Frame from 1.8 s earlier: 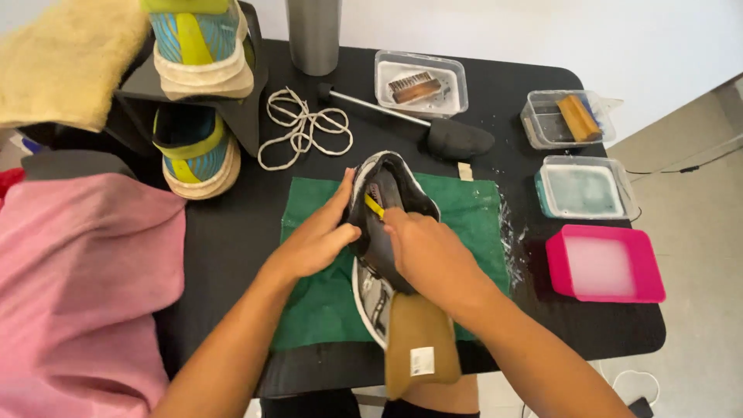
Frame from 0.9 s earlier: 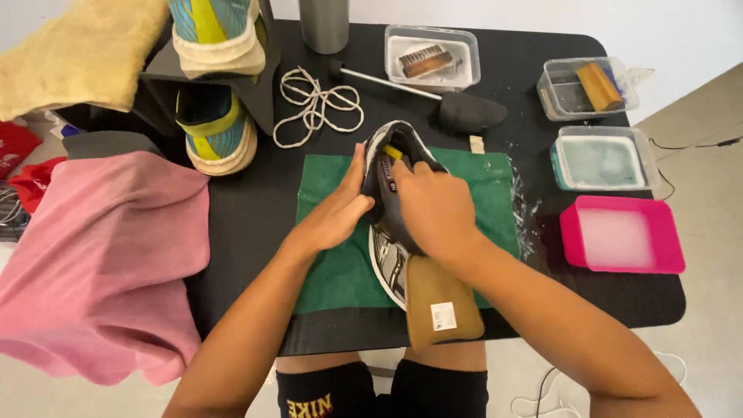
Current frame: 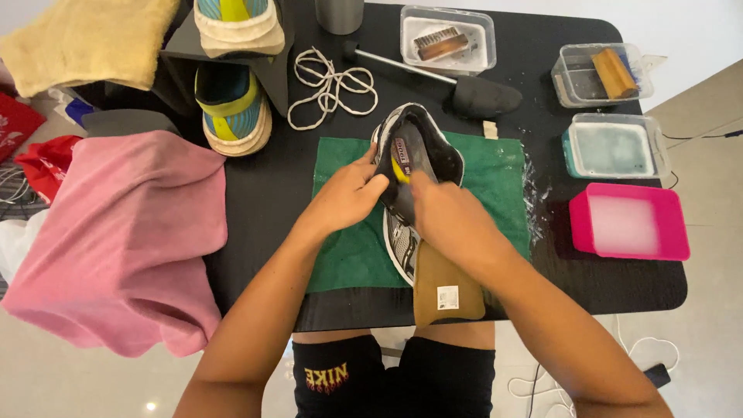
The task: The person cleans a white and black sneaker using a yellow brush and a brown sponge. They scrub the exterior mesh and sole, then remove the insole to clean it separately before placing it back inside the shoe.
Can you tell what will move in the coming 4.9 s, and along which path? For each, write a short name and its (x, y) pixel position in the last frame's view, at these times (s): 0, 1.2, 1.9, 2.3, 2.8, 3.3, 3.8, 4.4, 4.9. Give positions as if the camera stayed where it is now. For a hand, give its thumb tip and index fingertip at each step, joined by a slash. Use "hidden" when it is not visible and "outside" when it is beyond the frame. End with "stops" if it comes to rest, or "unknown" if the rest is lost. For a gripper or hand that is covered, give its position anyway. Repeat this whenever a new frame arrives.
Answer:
white and black sneaker: (409, 207) (417, 201) (426, 201) (420, 199) (424, 203) (432, 209) (445, 211) (430, 208) (420, 205)
yellow brush: (402, 174) (468, 218) (477, 238) (490, 216) (513, 223) (622, 245) (626, 249) (514, 214) (423, 169)
left hand: (385, 178)/(395, 186) (443, 167)/(441, 160) (452, 257)/(439, 220) (423, 210)/(397, 207) (411, 207)/(398, 210) (395, 196)/(385, 215) (410, 204)/(434, 162) (406, 179)/(408, 132) (409, 189)/(409, 136)
right hand: (426, 201)/(422, 197) (490, 236)/(490, 241) (469, 242)/(459, 242) (508, 235)/(491, 219) (538, 251)/(535, 232) (623, 255)/(626, 254) (628, 264)/(633, 258) (525, 245)/(522, 230) (434, 200)/(437, 182)

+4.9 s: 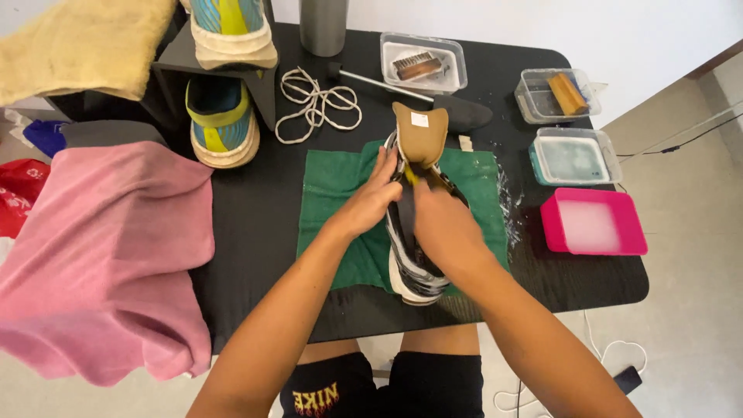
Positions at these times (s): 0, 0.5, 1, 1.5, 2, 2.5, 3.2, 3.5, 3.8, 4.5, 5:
white and black sneaker: (411, 211) (419, 207) (416, 206) (423, 200) (423, 208) (416, 205) (417, 208) (418, 210) (424, 207) (416, 210) (415, 209)
yellow brush: (412, 178) (424, 193) (418, 190) (413, 187) (441, 221) (418, 172) (412, 187) (417, 182) (425, 208) (425, 175) (425, 180)
right hand: (424, 206)/(425, 190) (443, 228)/(440, 197) (430, 198)/(428, 180) (441, 227)/(426, 222) (455, 240)/(461, 248) (421, 206)/(421, 195) (423, 208)/(418, 202) (430, 207)/(425, 206) (453, 234)/(446, 236) (426, 190)/(416, 175) (427, 202)/(425, 183)

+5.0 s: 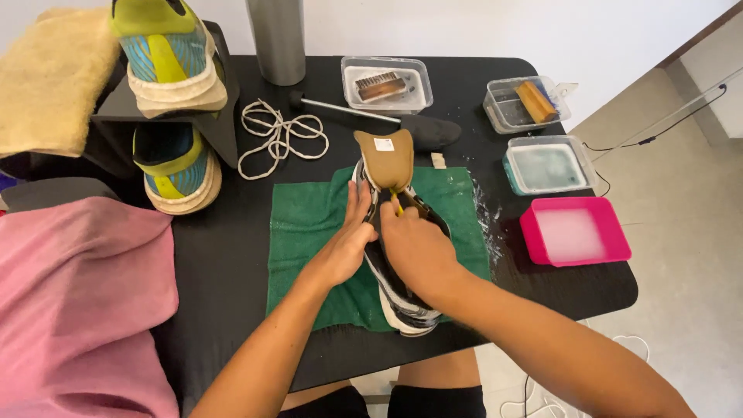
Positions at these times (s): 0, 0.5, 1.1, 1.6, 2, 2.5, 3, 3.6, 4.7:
white and black sneaker: (388, 238) (387, 239) (398, 235) (397, 233) (408, 230) (417, 231) (416, 231) (422, 229) (415, 230)
yellow brush: (397, 207) (397, 205) (408, 219) (406, 201) (422, 212) (472, 230) (569, 210) (606, 206) (586, 261)
left hand: (376, 233)/(367, 183) (376, 237)/(370, 184) (375, 234)/(366, 185) (381, 232)/(368, 183) (406, 262)/(376, 188) (426, 276)/(395, 193) (418, 264)/(396, 192) (418, 262)/(395, 191) (399, 243)/(376, 200)
right hand: (401, 230)/(398, 209) (402, 222)/(392, 200) (423, 252)/(424, 233) (423, 240)/(419, 209) (450, 244)/(436, 225) (488, 251)/(474, 230) (588, 236)/(578, 246) (617, 224)/(608, 215) (583, 283)/(601, 265)

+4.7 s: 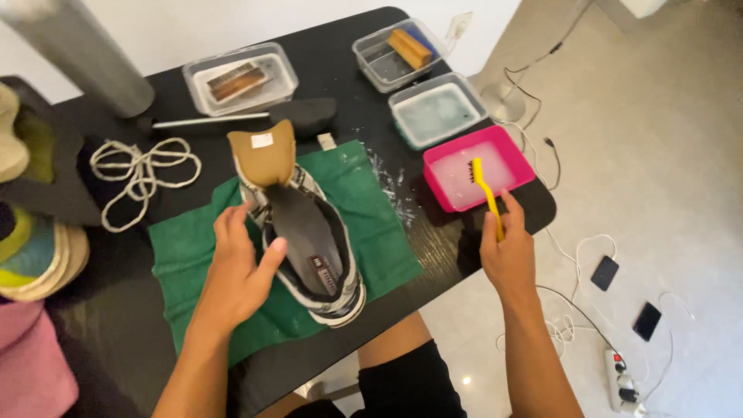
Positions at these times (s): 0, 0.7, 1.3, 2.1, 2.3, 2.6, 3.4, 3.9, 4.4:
white and black sneaker: (298, 226) (288, 233) (280, 233) (285, 233) (292, 235) (295, 235) (299, 236) (302, 230) (291, 233)
yellow brush: (489, 195) (326, 240) (279, 245) (269, 235) (294, 257) (289, 236) (322, 238) (300, 196) (276, 197)
left hand: (284, 245)/(253, 208) (249, 241)/(268, 264) (249, 245)/(238, 285) (267, 248)/(253, 263) (274, 250)/(257, 256) (270, 290)/(251, 266) (254, 239)/(259, 210) (274, 227)/(248, 185) (261, 232)/(230, 187)
right hand: (490, 218)/(503, 194) (351, 273)/(337, 242) (314, 266)/(313, 256) (306, 256)/(301, 251) (325, 267)/(319, 264) (319, 248)/(317, 248) (346, 262)/(353, 263) (310, 216)/(311, 207) (295, 235)/(300, 222)

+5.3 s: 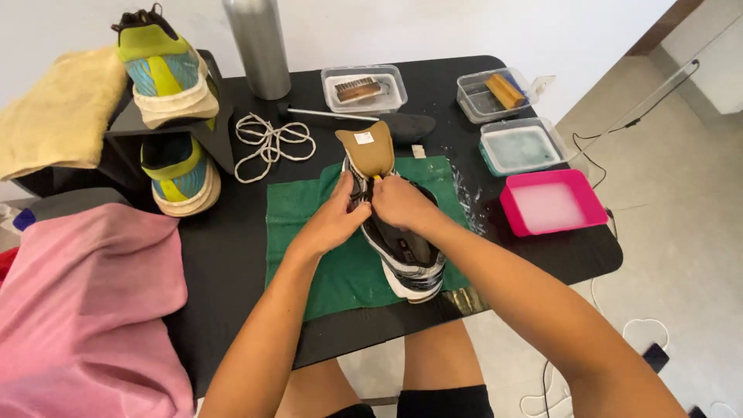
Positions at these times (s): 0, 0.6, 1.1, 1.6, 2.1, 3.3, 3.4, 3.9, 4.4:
yellow brush: (377, 179) (370, 194) (382, 195) (390, 186) (395, 205) (390, 217) (382, 204) (378, 203) (388, 220)
left hand: (371, 201)/(349, 170) (374, 201)/(354, 169) (371, 200)/(351, 170) (373, 199)/(357, 170) (370, 200)/(358, 176) (383, 212)/(358, 178) (382, 209)/(359, 176) (370, 219)/(357, 185) (360, 226)/(352, 189)
right hand: (378, 186)/(382, 213) (384, 205)/(383, 205) (407, 213)/(396, 209) (404, 208)/(399, 199) (403, 231)/(404, 229) (413, 233)/(413, 232) (406, 221)/(406, 223) (403, 221)/(400, 219) (410, 225)/(414, 231)

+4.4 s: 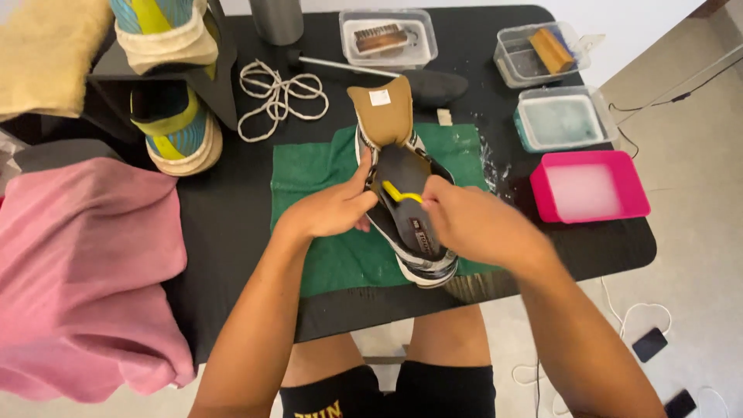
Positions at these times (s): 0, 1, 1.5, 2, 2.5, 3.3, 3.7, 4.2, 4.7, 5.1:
yellow brush: (407, 196) (397, 170) (401, 172) (399, 180) (405, 177) (412, 219) (398, 199) (402, 207) (415, 207) (427, 206)
left hand: (376, 201)/(368, 156) (375, 200)/(368, 154) (378, 197)/(369, 153) (380, 198)/(371, 154) (380, 199)/(370, 154) (377, 197)/(370, 155) (377, 198)/(370, 153) (383, 190)/(370, 150) (400, 172)/(379, 153) (399, 203)/(378, 161)
right hand: (433, 205)/(436, 210) (395, 206)/(421, 195) (406, 203)/(423, 193) (406, 198)/(417, 205) (410, 200)/(421, 208) (430, 230)/(439, 240) (426, 215)/(426, 216) (430, 223)/(427, 225) (438, 225)/(439, 230) (449, 238)/(447, 243)

